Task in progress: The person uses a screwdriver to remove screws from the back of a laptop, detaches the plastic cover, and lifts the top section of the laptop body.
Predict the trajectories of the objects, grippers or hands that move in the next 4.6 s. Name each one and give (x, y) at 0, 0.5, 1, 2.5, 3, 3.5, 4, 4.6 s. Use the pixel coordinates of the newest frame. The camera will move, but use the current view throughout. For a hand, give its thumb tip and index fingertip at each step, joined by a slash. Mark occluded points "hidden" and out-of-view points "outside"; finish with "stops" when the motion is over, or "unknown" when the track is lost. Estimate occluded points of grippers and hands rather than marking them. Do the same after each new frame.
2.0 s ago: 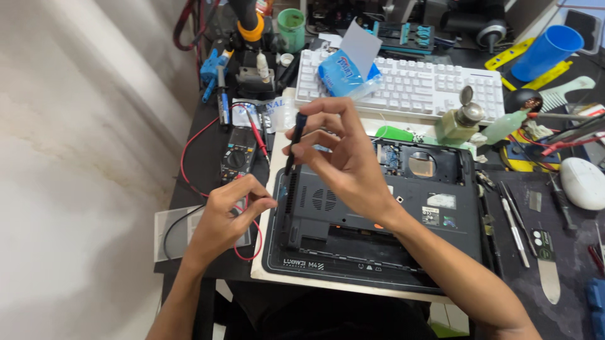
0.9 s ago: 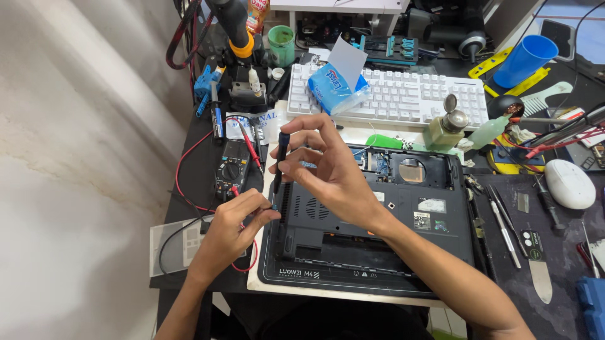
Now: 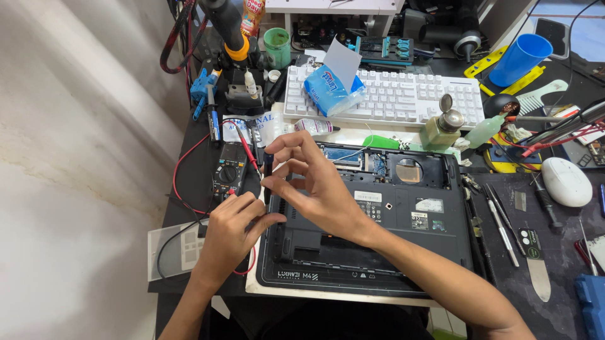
black precision screwdriver with blue cap: (268, 178) (272, 173) (271, 173) (519, 145) (510, 151) (519, 140) stops
left hand: (283, 220)/(259, 217) (272, 215)/(271, 210) (270, 207)/(268, 208) (393, 207)/(401, 194) (470, 183)/(477, 166) (469, 182)/(468, 178) stops
right hand: (270, 187)/(271, 154) (274, 180)/(281, 145) (273, 179)/(282, 144) (527, 140)/(558, 121) (501, 144)/(546, 126) (527, 133)/(554, 110) (516, 139)/(548, 119) (510, 136)/(548, 120)

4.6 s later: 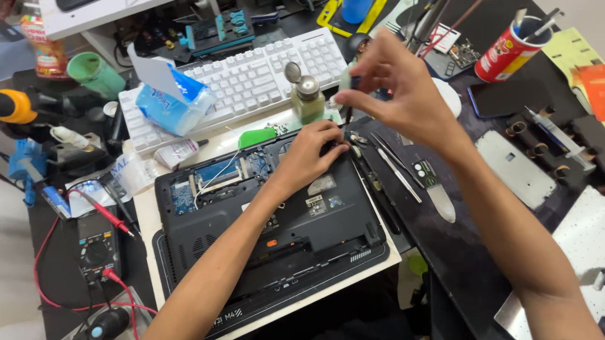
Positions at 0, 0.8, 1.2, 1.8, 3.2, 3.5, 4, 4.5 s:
right hand: (341, 102)/(364, 74) (342, 99)/(363, 73) (360, 96)/(372, 80) (348, 98)/(363, 71) (357, 98)/(363, 77) (357, 94)/(362, 76) (353, 101)/(359, 77) (351, 105)/(361, 75)

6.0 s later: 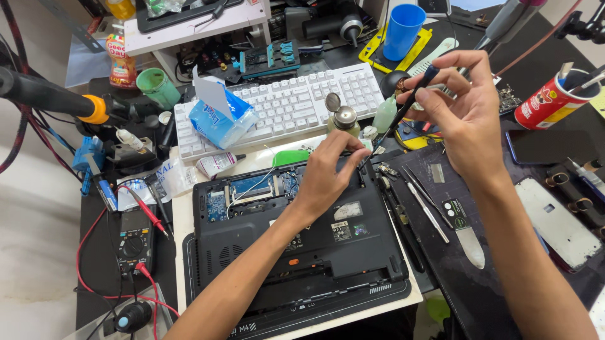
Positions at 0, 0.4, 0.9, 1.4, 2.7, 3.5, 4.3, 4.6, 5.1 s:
black precision screwdriver with blue cap: (401, 113) (395, 117) (396, 117) (393, 118) (388, 126) (388, 128) (383, 128) (387, 125) (360, 153)
left hand: (367, 153)/(357, 149) (369, 157)/(358, 152) (366, 155)/(355, 151) (376, 168)/(357, 157) (373, 170)/(375, 163) (369, 160)/(376, 164) (371, 164)/(367, 169) (368, 164)/(370, 163) (310, 174)/(316, 160)
right hand: (419, 92)/(439, 67) (410, 98)/(430, 69) (406, 96)/(430, 72) (404, 98)/(425, 74) (399, 106)/(419, 81) (395, 109)/(417, 83) (389, 113)/(412, 87) (395, 108)/(421, 84) (364, 142)/(387, 103)

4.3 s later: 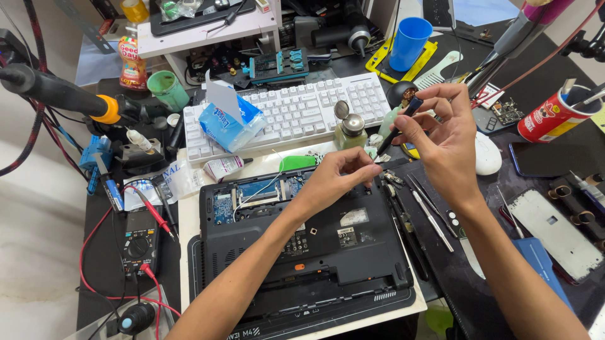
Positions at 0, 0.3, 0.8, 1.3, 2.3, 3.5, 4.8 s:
black precision screwdriver with blue cap: (391, 135) (396, 133) (368, 158) (280, 156) (286, 136) (292, 137) (295, 143)
left hand: (378, 171)/(373, 175) (375, 171)/(376, 170) (318, 178)/(324, 165) (200, 171)/(209, 180) (209, 185)/(216, 181) (302, 144)/(304, 131) (303, 153)/(305, 140)
right hand: (398, 120)/(421, 96) (404, 116)/(431, 94) (373, 149)/(397, 111) (286, 148)/(304, 120) (288, 126)/(298, 101) (292, 121)/(295, 109) (299, 133)/(302, 116)

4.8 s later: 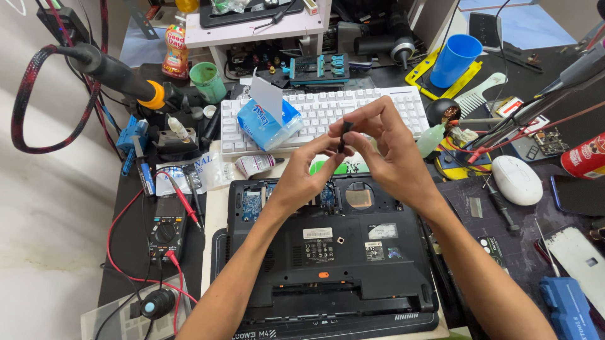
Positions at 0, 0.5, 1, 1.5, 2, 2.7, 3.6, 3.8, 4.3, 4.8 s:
black precision screwdriver with blue cap: (340, 149) (341, 149) (341, 150) (341, 150) (345, 149) (345, 152) (342, 146) (341, 145) (363, 127) (361, 128)
left hand: (345, 160)/(348, 147) (342, 162)/(349, 146) (343, 162)/(346, 151) (344, 165)/(346, 150) (340, 165)/(341, 152) (338, 185)/(332, 175) (331, 181)/(330, 176) (331, 181)/(330, 175) (327, 167)/(322, 163) (333, 155)/(328, 152)
right hand: (348, 140)/(353, 123) (349, 141)/(356, 124) (349, 143)/(355, 127) (347, 147)/(353, 128) (353, 138)/(361, 124) (347, 142)/(358, 123) (345, 145)/(355, 125) (345, 141)/(353, 121) (381, 113)/(398, 87) (384, 107)/(402, 80)

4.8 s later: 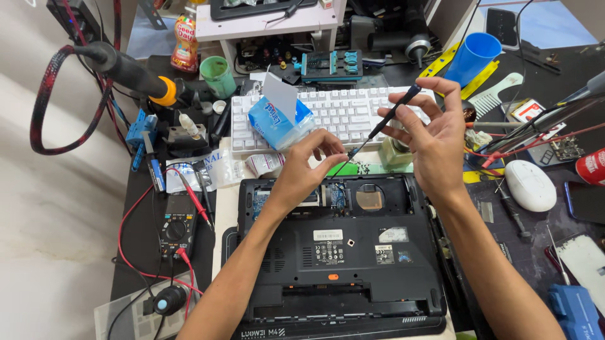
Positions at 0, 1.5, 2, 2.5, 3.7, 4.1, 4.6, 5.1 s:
black precision screwdriver with blue cap: (375, 131) (322, 186) (276, 194) (271, 190) (266, 181) (267, 175) (264, 183) (262, 181)
left hand: (346, 157)/(340, 153) (244, 121)/(288, 124) (254, 186)/(268, 182) (271, 196)/(286, 183) (282, 195)/(268, 179) (278, 193)/(277, 177) (278, 198)/(278, 174) (282, 198)/(272, 186)
right hand: (401, 110)/(421, 83) (341, 175)/(355, 151) (288, 188)/(296, 165) (263, 188)/(276, 171) (253, 197)/(247, 179) (264, 187)/(251, 172) (255, 207)/(253, 192) (259, 198)/(259, 181)

